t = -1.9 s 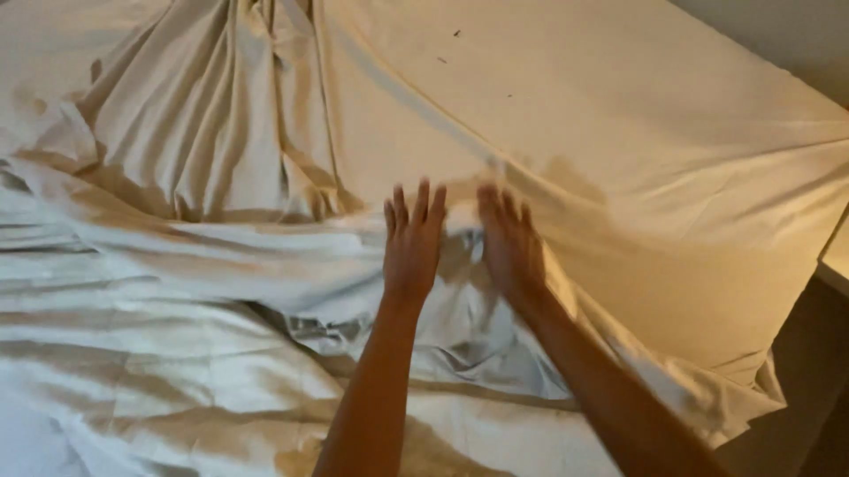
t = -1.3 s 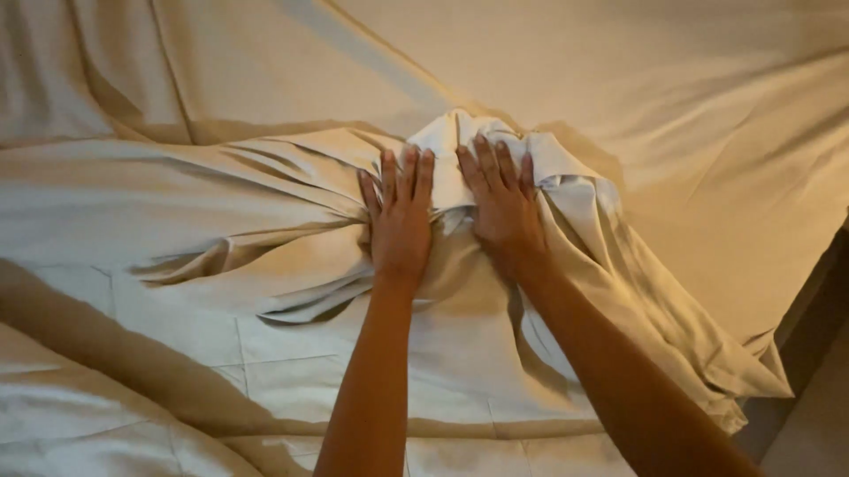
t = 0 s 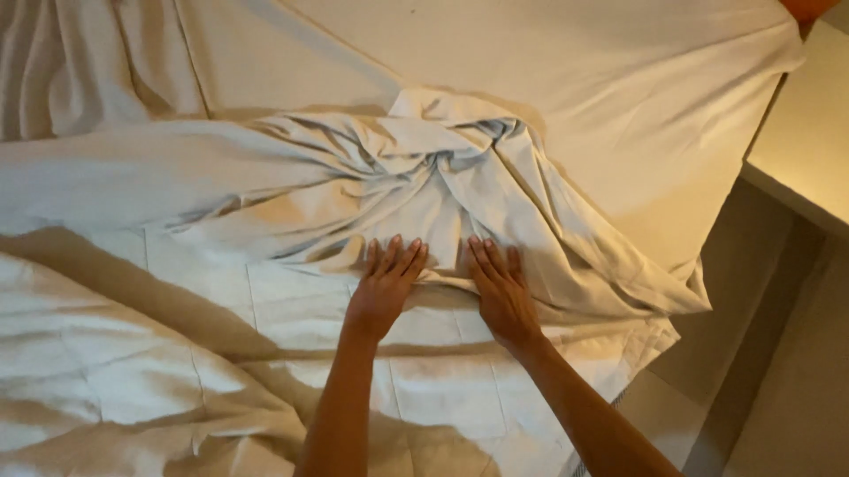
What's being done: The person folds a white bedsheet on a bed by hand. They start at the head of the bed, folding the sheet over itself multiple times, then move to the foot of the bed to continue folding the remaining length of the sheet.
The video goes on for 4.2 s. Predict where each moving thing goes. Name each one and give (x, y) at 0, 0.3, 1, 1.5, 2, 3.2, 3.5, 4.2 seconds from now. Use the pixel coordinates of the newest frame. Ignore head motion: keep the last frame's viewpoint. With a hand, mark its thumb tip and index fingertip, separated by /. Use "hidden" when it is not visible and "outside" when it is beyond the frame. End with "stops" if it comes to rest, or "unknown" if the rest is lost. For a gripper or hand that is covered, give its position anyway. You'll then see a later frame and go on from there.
thin white bedsheet: (371, 186) (365, 158) (381, 189) (396, 175) (347, 140) (401, 97) stops
cream quilted blanket: (265, 358) (265, 358) (265, 358) (265, 358) (265, 358) (338, 307) (347, 306) (359, 293)
left hand: (410, 280)/(422, 248) (416, 162)/(427, 118) (438, 160)/(417, 117) (457, 232)/(441, 187) (398, 156)/(394, 112) (486, 241)/(470, 200) (515, 359)/(497, 309) outside/(474, 448)
right hand: (484, 280)/(468, 246) (512, 151)/(498, 99) (453, 170)/(458, 124) (463, 226)/(478, 171) (488, 151)/(470, 110) (490, 231)/(505, 180) (515, 345)/(527, 289) outside/(513, 476)

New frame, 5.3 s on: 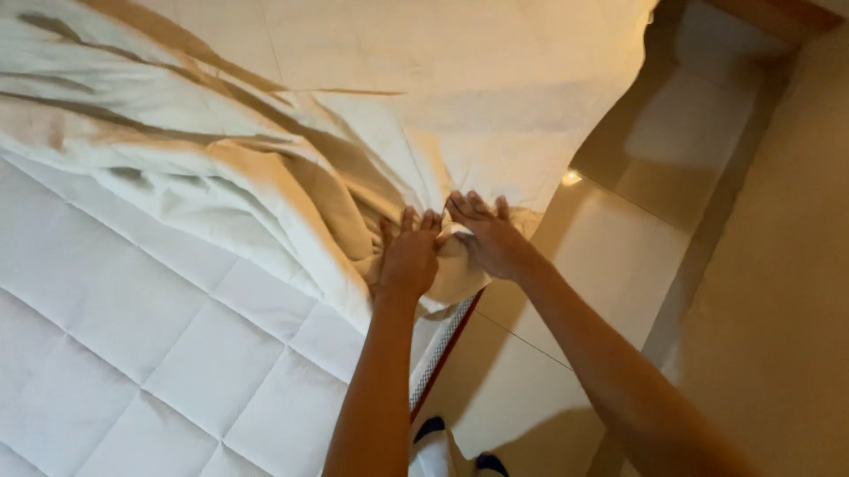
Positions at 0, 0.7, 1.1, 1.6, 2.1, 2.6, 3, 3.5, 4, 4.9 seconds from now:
cream quilted blanket: (338, 119) (322, 124) (329, 130) (323, 124) (317, 130) (309, 156) (294, 177) (299, 190) (249, 142) (249, 156)
left hand: (435, 242)/(438, 216) (403, 244)/(408, 205) (358, 242)/(372, 196) (358, 242)/(368, 213) (349, 274)/(358, 242) (351, 298)/(357, 260) (347, 326)/(353, 287) (334, 340)/(345, 299) (335, 219)/(352, 188) (333, 180)/(329, 141)
right hand: (460, 239)/(448, 203) (428, 265)/(432, 215) (380, 276)/(384, 217) (368, 272)/(372, 227) (371, 292)/(369, 246) (376, 305)/(373, 260) (388, 330)/(374, 288) (386, 365)/(377, 317) (386, 231)/(384, 197) (364, 178)/(360, 137)

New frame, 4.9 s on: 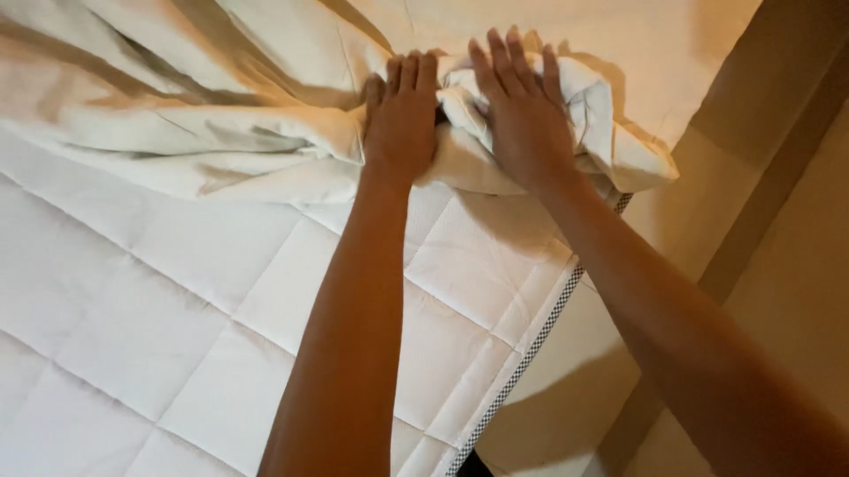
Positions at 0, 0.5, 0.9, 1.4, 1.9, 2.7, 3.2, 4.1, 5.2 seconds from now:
cream quilted blanket: (345, 73) (348, 116) (351, 73) (338, 24) (414, 89) (503, 233) (466, 289) outside (296, 300)
left hand: (429, 104)/(426, 51) (446, 201)/(440, 137) (427, 170)/(429, 123) (432, 186)/(434, 142) (474, 314)/(470, 272) outside/(545, 426) outside outside outside/(456, 439)
right hand: (478, 99)/(479, 41) (455, 213)/(449, 143) (472, 161)/(445, 111) (450, 194)/(442, 135) (487, 323)/(484, 273) outside/(581, 451) outside outside outside/(497, 463)

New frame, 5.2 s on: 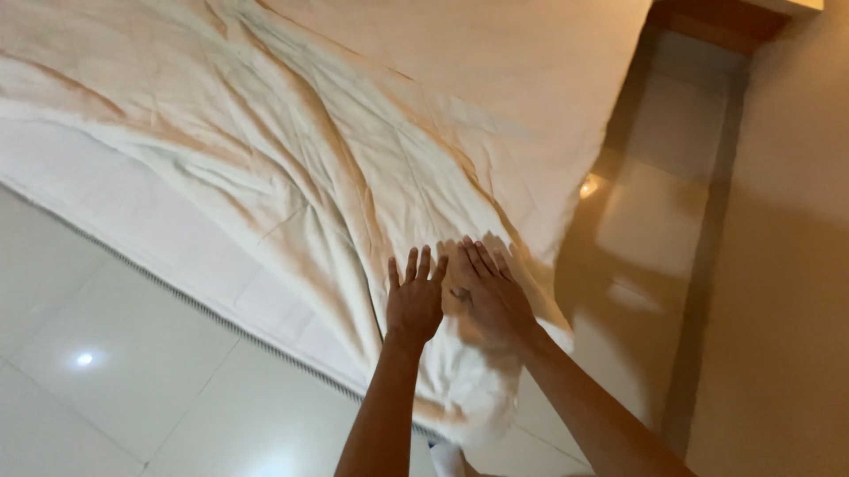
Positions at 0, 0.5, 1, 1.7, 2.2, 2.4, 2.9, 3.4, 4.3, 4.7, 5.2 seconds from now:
cream quilted blanket: (371, 146) (391, 139) (401, 145) (401, 144) (395, 162) (397, 174) (409, 186) (427, 198) (431, 196) (429, 162) (432, 180)
left hand: (432, 292)/(441, 253) (441, 177)/(426, 135) (438, 170)/(437, 149) (438, 193)/(432, 160) (442, 209)/(444, 182) (441, 208)/(441, 188) (441, 244)/(431, 210) (451, 259)/(437, 207) (452, 265)/(448, 234) (457, 337)/(456, 302) (479, 369)/(466, 324)
right hand: (454, 290)/(459, 246) (443, 182)/(457, 140) (456, 172)/(449, 146) (444, 188)/(448, 160) (448, 213)/(450, 183) (446, 215)/(449, 185) (447, 253)/(449, 219) (453, 268)/(465, 213) (461, 266)/(455, 238) (480, 335)/(473, 295) (490, 367)/(485, 313)

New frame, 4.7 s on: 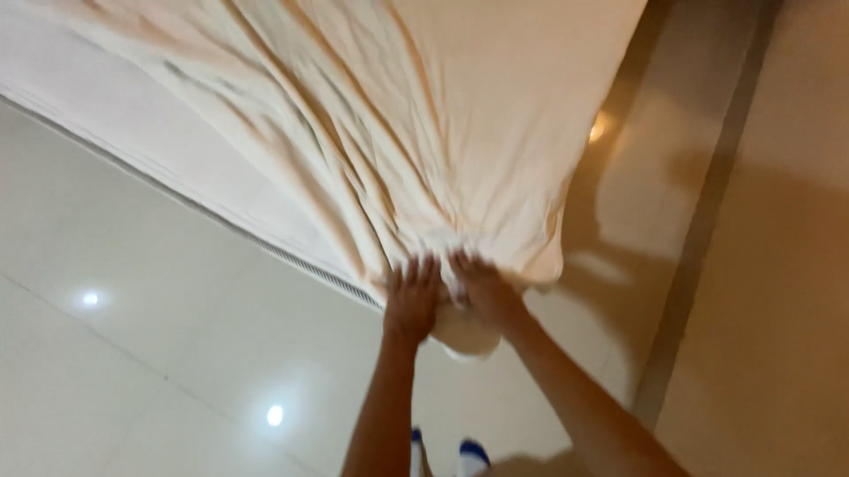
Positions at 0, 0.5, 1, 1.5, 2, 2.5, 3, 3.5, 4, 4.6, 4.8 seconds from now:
cream quilted blanket: (411, 113) (413, 130) (424, 156) (360, 68) (352, 25) (352, 25) (352, 25) (352, 25) (352, 25) (352, 25) outside
left hand: (433, 295)/(435, 261) (452, 327)/(443, 284) (426, 313)/(436, 279) (423, 329)/(418, 295) (377, 286)/(359, 241) (307, 167)/(283, 113) (277, 33)/outside outside outside outside outside
right hand: (455, 295)/(453, 255) (462, 328)/(462, 277) (463, 314)/(448, 281) (460, 328)/(456, 290) (422, 261)/(435, 211) (361, 138)/(379, 85) (384, 20)/outside outside outside outside outside

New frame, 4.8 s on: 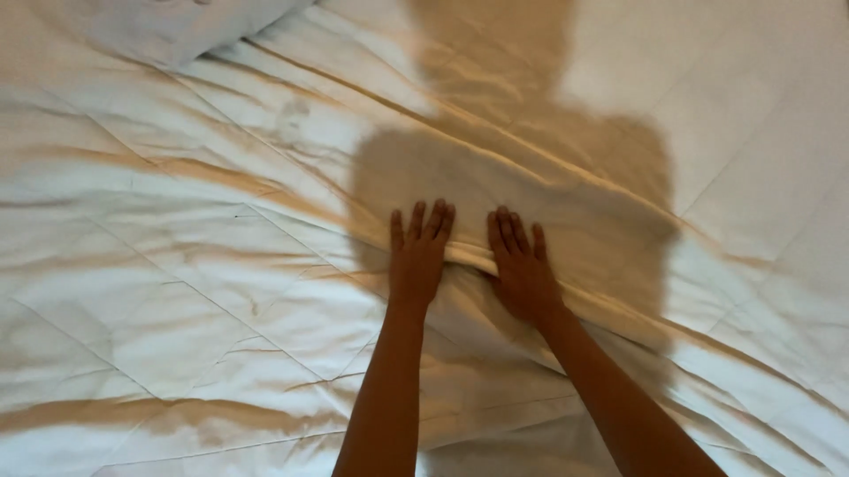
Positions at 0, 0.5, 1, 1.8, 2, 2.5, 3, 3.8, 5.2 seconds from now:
cream quilted blanket: (424, 238) (423, 233) (411, 229) (397, 221) (400, 220) (361, 228) (275, 262) (260, 274) (325, 291)
left hand: (437, 242)/(450, 206) (426, 251)/(440, 216) (413, 280)/(409, 242) (390, 252)/(392, 229) (392, 263)/(393, 239) (347, 291)/(346, 258) (290, 297)/(268, 256) (268, 328)/(273, 297) (331, 358)/(337, 327)
right hand: (481, 271)/(493, 217) (472, 275)/(479, 225) (445, 298)/(452, 247) (450, 266)/(435, 227) (449, 280)/(437, 244) (395, 306)/(395, 264) (294, 315)/(285, 268) (296, 332)/(275, 299) (361, 363)/(353, 330)

